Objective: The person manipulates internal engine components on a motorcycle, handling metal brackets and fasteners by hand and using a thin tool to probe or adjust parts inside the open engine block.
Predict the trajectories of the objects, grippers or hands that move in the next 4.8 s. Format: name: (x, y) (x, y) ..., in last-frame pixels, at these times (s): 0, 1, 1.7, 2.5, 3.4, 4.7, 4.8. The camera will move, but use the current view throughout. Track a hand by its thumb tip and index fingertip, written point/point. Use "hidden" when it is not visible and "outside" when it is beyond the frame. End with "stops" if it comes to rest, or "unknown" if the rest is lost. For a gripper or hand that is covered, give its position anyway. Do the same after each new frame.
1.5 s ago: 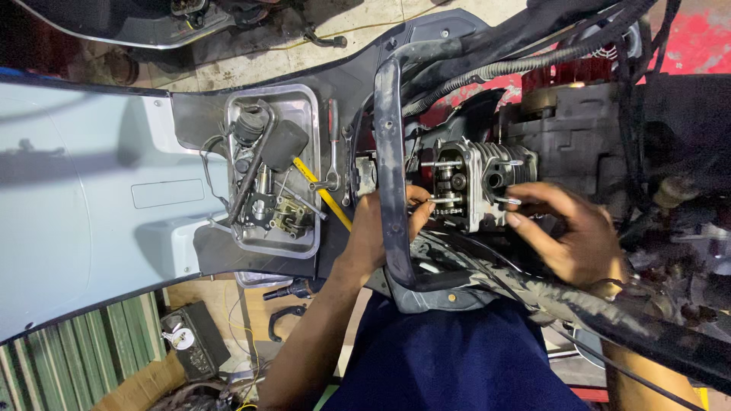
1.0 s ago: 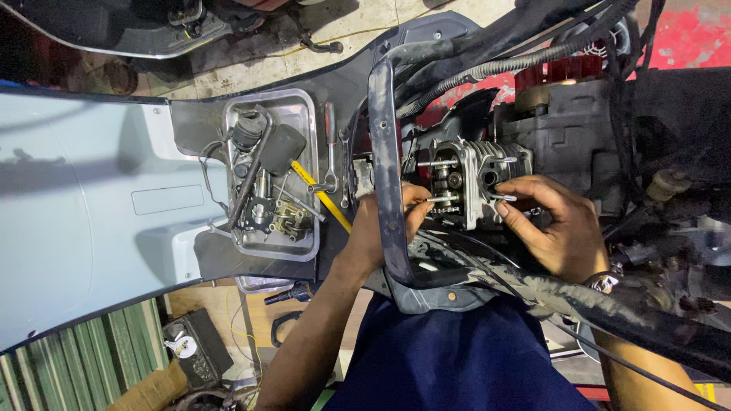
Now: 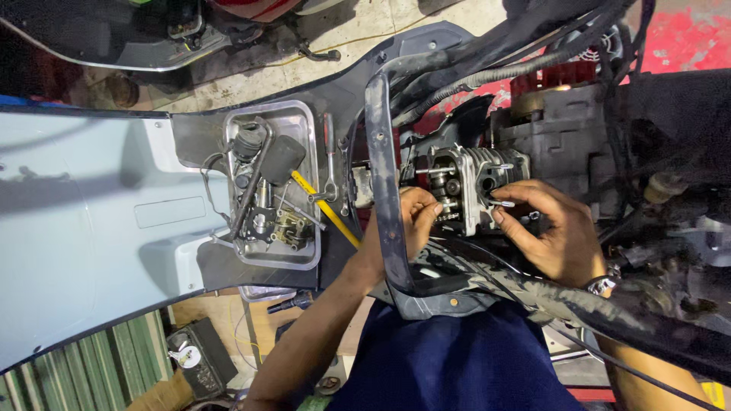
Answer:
left hand: (438, 208)/(432, 210) (436, 213)/(437, 206) (443, 213)/(438, 206) (448, 207)/(443, 196) (444, 211)/(441, 203) stops

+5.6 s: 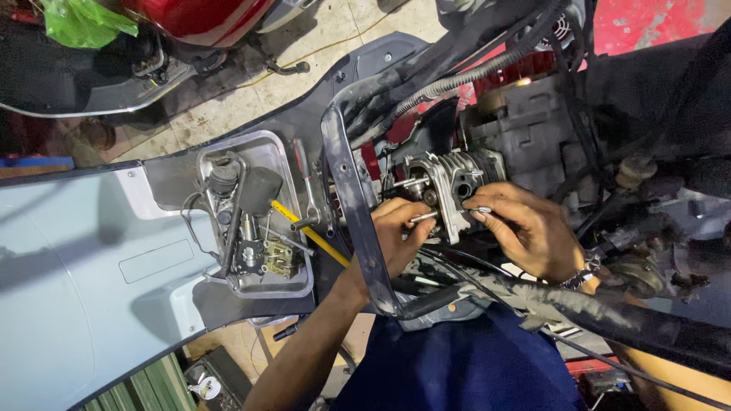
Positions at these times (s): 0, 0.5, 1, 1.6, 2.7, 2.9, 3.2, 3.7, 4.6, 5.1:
brass-colored metal rocker arm bracket: (279, 258) (279, 258) (279, 258) (279, 258) (279, 258) (279, 258) (279, 258) (278, 275) (328, 253) (349, 254)
left hand: (431, 222)/(427, 208) (424, 219)/(422, 213) (428, 223)/(420, 214) (420, 218)/(414, 212) (252, 291)/(253, 286) (256, 279)/(257, 271) (260, 275)/(266, 265) (250, 285)/(267, 277) (273, 286)/(295, 278) (280, 269)/(296, 255)
right hand: (483, 217)/(471, 202) (483, 218)/(471, 203) (482, 218)/(470, 205) (474, 213)/(465, 202) (577, 275)/(586, 260) (497, 346)/(510, 332) (283, 307)/(271, 271) (294, 297)/(267, 260) (331, 295)/(336, 241) (365, 273)/(374, 248)

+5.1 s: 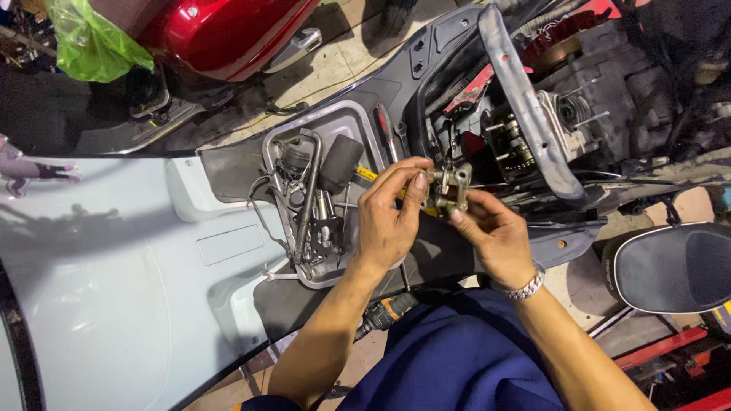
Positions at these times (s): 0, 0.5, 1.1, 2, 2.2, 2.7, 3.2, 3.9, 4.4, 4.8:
brass-colored metal rocker arm bracket: (448, 188) (458, 188) (459, 187) (457, 179) (458, 180) (462, 180) (443, 211) (446, 210) (442, 210) (439, 213)
left hand: (423, 175)/(426, 169) (429, 169)/(437, 171) (435, 165)/(445, 167) (440, 208)/(450, 205) (442, 209)/(451, 208) (450, 213)/(456, 211) (398, 217)/(406, 212) (419, 232)/(426, 220) (419, 242)/(424, 229) (419, 235)/(417, 218)
right hand: (456, 213)/(456, 193) (462, 219)/(470, 196) (457, 220)/(467, 199) (462, 196)/(468, 157) (462, 200)/(468, 159) (459, 206)/(472, 163) (447, 232)/(455, 186) (457, 243)/(454, 223) (462, 239)/(452, 223) (459, 245)/(455, 223)

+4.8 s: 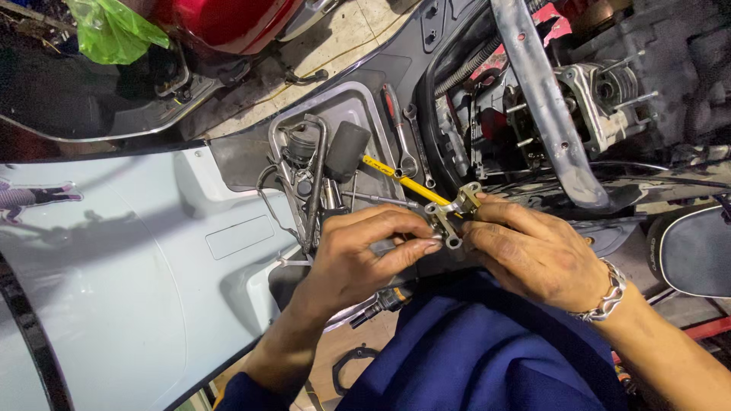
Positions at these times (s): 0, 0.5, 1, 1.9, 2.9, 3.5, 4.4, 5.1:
brass-colored metal rocker arm bracket: (455, 213) (463, 212) (465, 214) (463, 268) (463, 264) (478, 272) (471, 277) (474, 251)
left hand: (429, 244)/(426, 225) (445, 243)/(447, 228) (444, 246)/(443, 235) (443, 255)/(439, 238) (441, 244)/(432, 242) (453, 278)/(457, 239) (439, 281)/(450, 247) (444, 256)/(435, 250)
right hand: (478, 248)/(471, 228) (474, 252)/(466, 231) (477, 254)/(469, 231) (478, 247)/(454, 235) (464, 232)/(438, 236) (476, 288)/(453, 203) (482, 289)/(444, 220) (463, 267)/(448, 221)

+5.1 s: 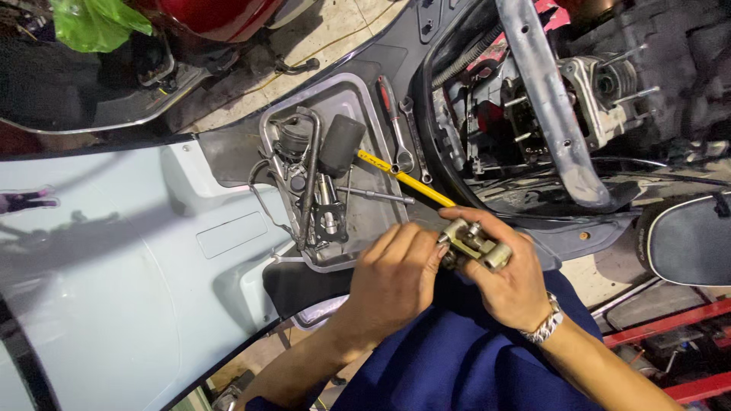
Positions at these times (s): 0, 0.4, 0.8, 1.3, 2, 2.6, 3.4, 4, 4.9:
brass-colored metal rocker arm bracket: (473, 247) (477, 250) (475, 245) (472, 242) (482, 266) (477, 247) (473, 252) (501, 271) (498, 279)
small steel dowel sleeve: (442, 239) (447, 238) (446, 233) hidden hidden (446, 239) (445, 257) (444, 271) (439, 265)
left hand: (442, 251)/(433, 246) (444, 246)/(440, 242) (441, 245)/(440, 243) (443, 239)/(441, 241) (449, 256)/(462, 231) (454, 249)/(438, 243) (439, 249)/(436, 251) (437, 270)/(444, 262) (433, 272)/(441, 269)
right hand: (461, 263)/(446, 215) (467, 263)/(458, 219) (464, 257)/(459, 217) (466, 260)/(459, 220) (482, 275)/(456, 210) (472, 263)/(454, 217) (466, 261)/(451, 229) (501, 279)/(465, 240) (498, 285)/(450, 250)

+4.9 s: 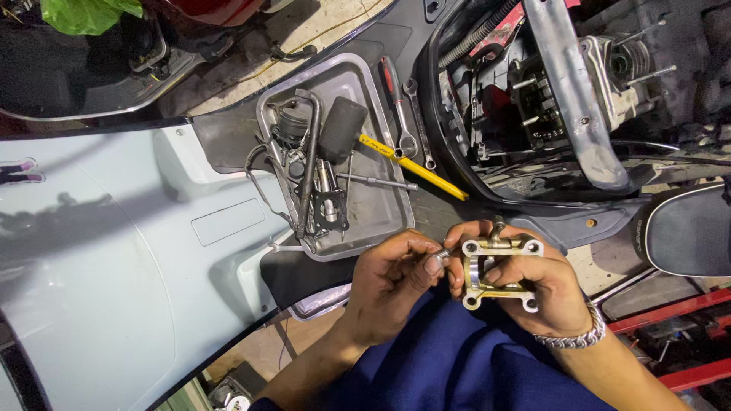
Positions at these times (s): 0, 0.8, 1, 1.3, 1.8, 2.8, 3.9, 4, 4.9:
brass-colored metal rocker arm bracket: (500, 272) (496, 269) (497, 269) (494, 264) (471, 249) (463, 243) (519, 237) stops
left hand: (435, 263)/(443, 260) (436, 260)/(445, 261) (440, 261)/(443, 259) (446, 260)/(446, 255) (482, 306)/(475, 287) (470, 286)/(472, 291) (503, 108)/(507, 92) (508, 107)/(513, 88) (516, 102)/(522, 79)
right hand: (501, 278)/(451, 242) (498, 271)/(447, 241) (495, 274)/(447, 239) (492, 265)/(446, 234) (506, 203)/(450, 213) (492, 216)/(454, 209) (550, 191)/(491, 191) (551, 189)/(491, 189) (548, 182)/(489, 188)

